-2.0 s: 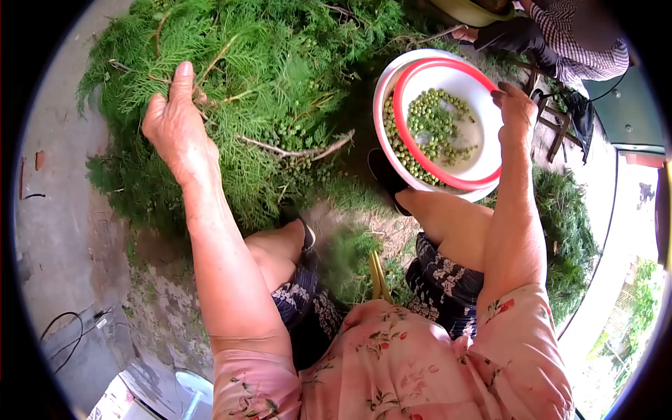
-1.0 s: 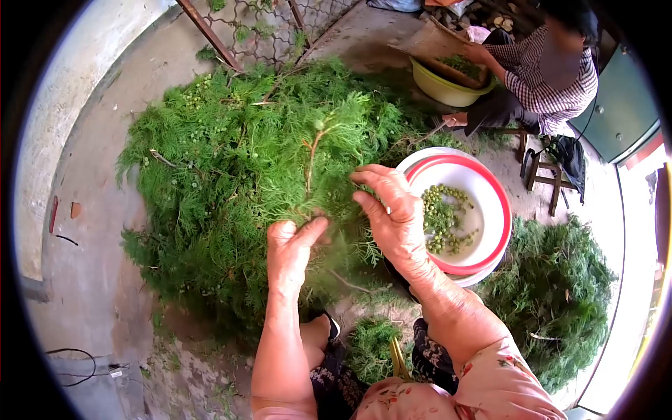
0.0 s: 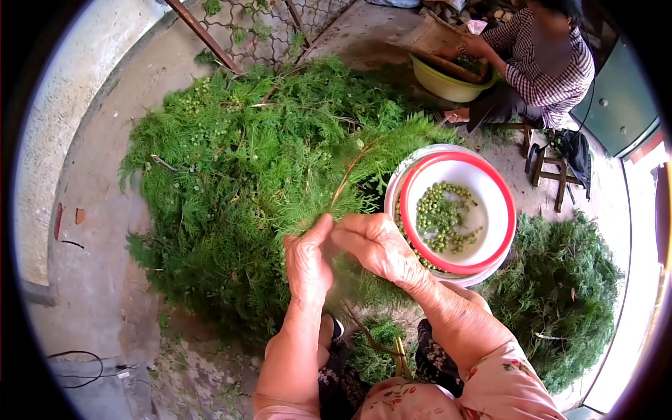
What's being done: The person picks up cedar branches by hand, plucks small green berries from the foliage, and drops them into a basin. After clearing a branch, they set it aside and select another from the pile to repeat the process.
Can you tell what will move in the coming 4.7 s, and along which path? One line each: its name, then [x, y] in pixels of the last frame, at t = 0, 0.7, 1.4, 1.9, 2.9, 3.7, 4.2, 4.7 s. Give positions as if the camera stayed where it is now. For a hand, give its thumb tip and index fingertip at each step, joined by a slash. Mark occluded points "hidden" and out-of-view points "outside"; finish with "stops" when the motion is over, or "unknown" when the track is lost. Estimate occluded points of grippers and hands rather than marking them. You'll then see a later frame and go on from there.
cedar branch with few berries: [334, 210] [359, 209] [355, 221] [350, 227] [361, 227] [377, 234] [364, 229] [371, 242]
left hand: [320, 214]/[319, 209] [342, 212]/[340, 212] [340, 217]/[342, 228] [328, 218]/[335, 240] [349, 218]/[353, 232] [368, 237]/[362, 228] [356, 227]/[348, 228] [358, 244]/[352, 248]
right hand: [342, 237]/[344, 239] [365, 200]/[362, 198] [363, 215]/[351, 216] [364, 219]/[356, 220] [383, 227]/[384, 204] [388, 203]/[375, 208] [371, 228]/[365, 223] [418, 194]/[406, 198]

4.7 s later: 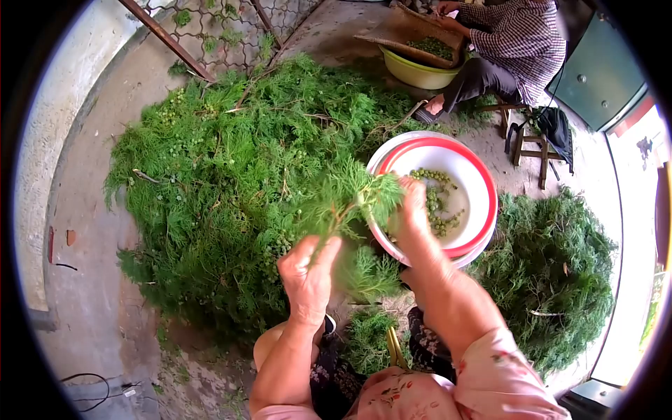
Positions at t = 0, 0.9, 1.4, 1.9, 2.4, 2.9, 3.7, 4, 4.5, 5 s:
cedar branch with few berries: [341, 231] [332, 223] [290, 225] [268, 225] [275, 226] [302, 219] [338, 177] [332, 169] [268, 183] [300, 168]
left hand: [329, 234]/[323, 238] [325, 232]/[320, 226] [259, 212]/[265, 226] [221, 212]/[231, 205] [238, 205]/[251, 203] [232, 203]/[243, 198] [336, 220]/[319, 208] [323, 222]/[316, 208] [298, 212]/[299, 205] [312, 213]/[307, 206]
right hand: [386, 180]/[375, 185] [398, 153]/[397, 160] [447, 152]/[443, 153] [381, 187]/[379, 182] [320, 266]/[314, 235] [325, 225]/[318, 218] [347, 186]/[347, 179] [330, 203]/[329, 185] [349, 194]/[343, 185] [333, 203]/[335, 193]

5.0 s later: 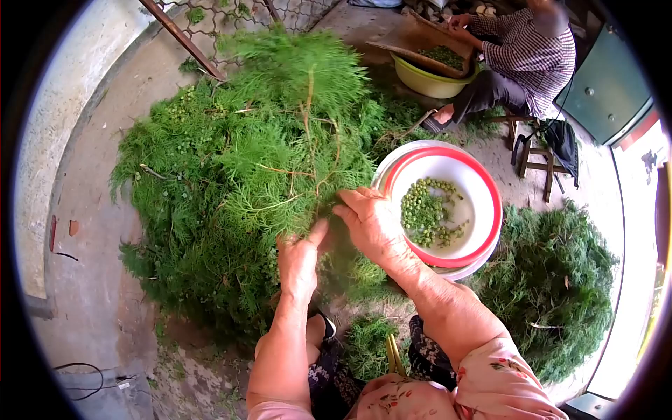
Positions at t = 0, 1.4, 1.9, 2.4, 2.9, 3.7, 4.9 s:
cedar branch with few berries: [310, 173] [269, 217] [281, 204] [298, 197] [256, 207] [238, 210] [339, 195]
small cedar tuft: hidden hidden hidden hidden [330, 299] [413, 228] hidden
left hand: [320, 218]/[315, 211] [250, 213]/[240, 210] [285, 211]/[270, 202] [294, 213]/[285, 219] [244, 208]/[244, 215] [234, 221]/[236, 217] [319, 243]/[324, 232]
right hand: [341, 209]/[345, 200] [341, 224]/[334, 222] [324, 241]/[324, 221] [307, 260]/[312, 259] [324, 278]/[338, 277] [408, 187]/[406, 178] [347, 202]/[351, 190]

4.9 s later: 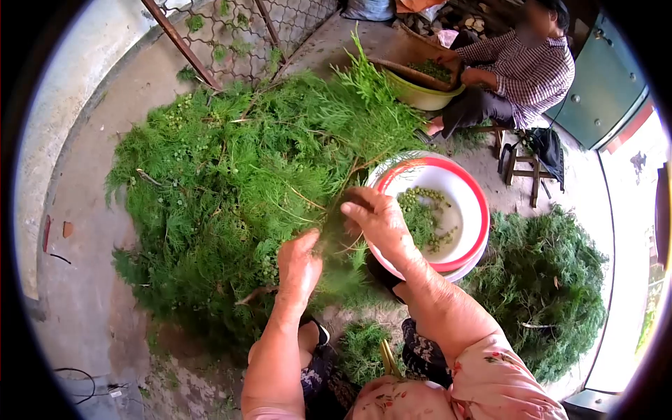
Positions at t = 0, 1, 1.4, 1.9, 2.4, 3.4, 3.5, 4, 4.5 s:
cedar branch with few berries: [336, 199] [574, 231] hidden hidden hidden hidden hidden hidden hidden
large berry-laden cedar branch: hidden [292, 270] [292, 270] [292, 270] [292, 270] [294, 275] [291, 275] [292, 278] [273, 273]
left hand: [317, 245]/[321, 235] [321, 244]/[317, 220] [276, 219]/[273, 211] [222, 231]/[223, 227] [190, 244]/[194, 240] [177, 248]/[182, 244] [178, 246]/[183, 242] [184, 239]/[188, 234] [202, 257]/[200, 251]
right hand: [345, 205]/[347, 195] [590, 240]/[586, 241] [543, 245]/[541, 247] [360, 202]/[357, 204] [306, 275]/[303, 274] [281, 303]/[283, 303] [277, 298]/[279, 300] [278, 299]/[279, 301] [259, 271]/[260, 275]

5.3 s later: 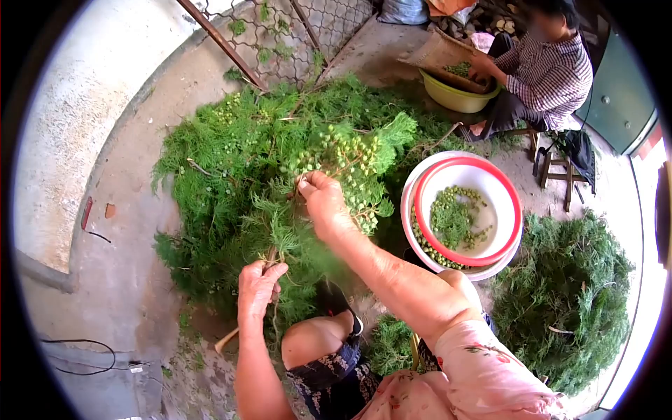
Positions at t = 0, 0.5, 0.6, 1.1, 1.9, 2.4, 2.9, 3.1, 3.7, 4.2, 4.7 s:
large berry-laden cedar branch: [310, 199] [299, 139] [300, 143] [334, 141] [339, 145] [352, 134] [333, 133] [340, 137] [358, 143] [349, 142] [339, 142]
left hand: [284, 265]/[278, 271] [273, 205]/[279, 224] [275, 210]/[284, 231] [304, 224]/[309, 239] [341, 221]/[343, 242] [354, 219]/[359, 239] [335, 225]/[339, 242] [346, 232]/[351, 242] [361, 235]/[373, 242] [346, 227]/[360, 241] [340, 230]/[353, 241]
right hand: [300, 182]/[297, 182] [379, 149]/[375, 143] [377, 147]/[374, 140] [364, 192]/[348, 171] [374, 162]/[367, 161] [383, 158]/[376, 155] [370, 170]/[364, 167] [374, 165]/[370, 163] [388, 153]/[379, 157] [377, 167]/[378, 159] [368, 174]/[368, 173]

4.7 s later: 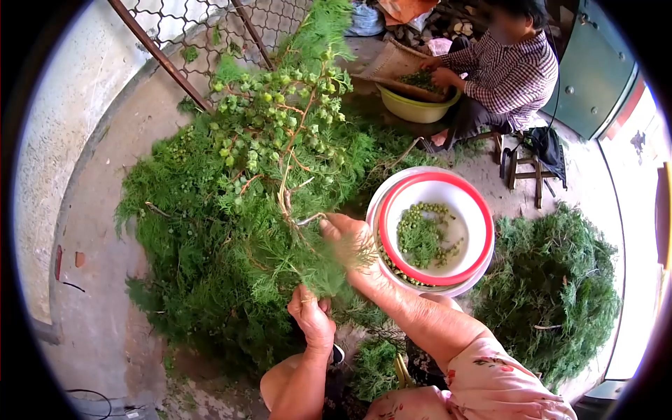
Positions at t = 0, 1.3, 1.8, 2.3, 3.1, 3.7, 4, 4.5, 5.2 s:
large berry-laden cedar branch: [289, 189] [297, 189] [309, 195] [302, 205] [275, 228] [257, 238] stops
cedar sprig with berry clusters: hidden hidden hidden [384, 205] [341, 219] [361, 238] [354, 220] [297, 226] [234, 252]
left hand: [301, 281]/[317, 290] [308, 283]/[311, 289] [312, 279]/[322, 299] [298, 275]/[307, 293] [329, 244]/[347, 240] [333, 221]/[357, 230] [325, 231]/[341, 227] [294, 250]/[297, 247] [221, 272]/[232, 265]
right hand: [323, 220]/[324, 216] [324, 219]/[324, 214] [337, 212]/[335, 217] [411, 165]/[406, 169] [357, 207]/[356, 198] [367, 238]/[363, 231] [357, 257]/[356, 255] [351, 240]/[347, 233] [356, 305]/[352, 304]

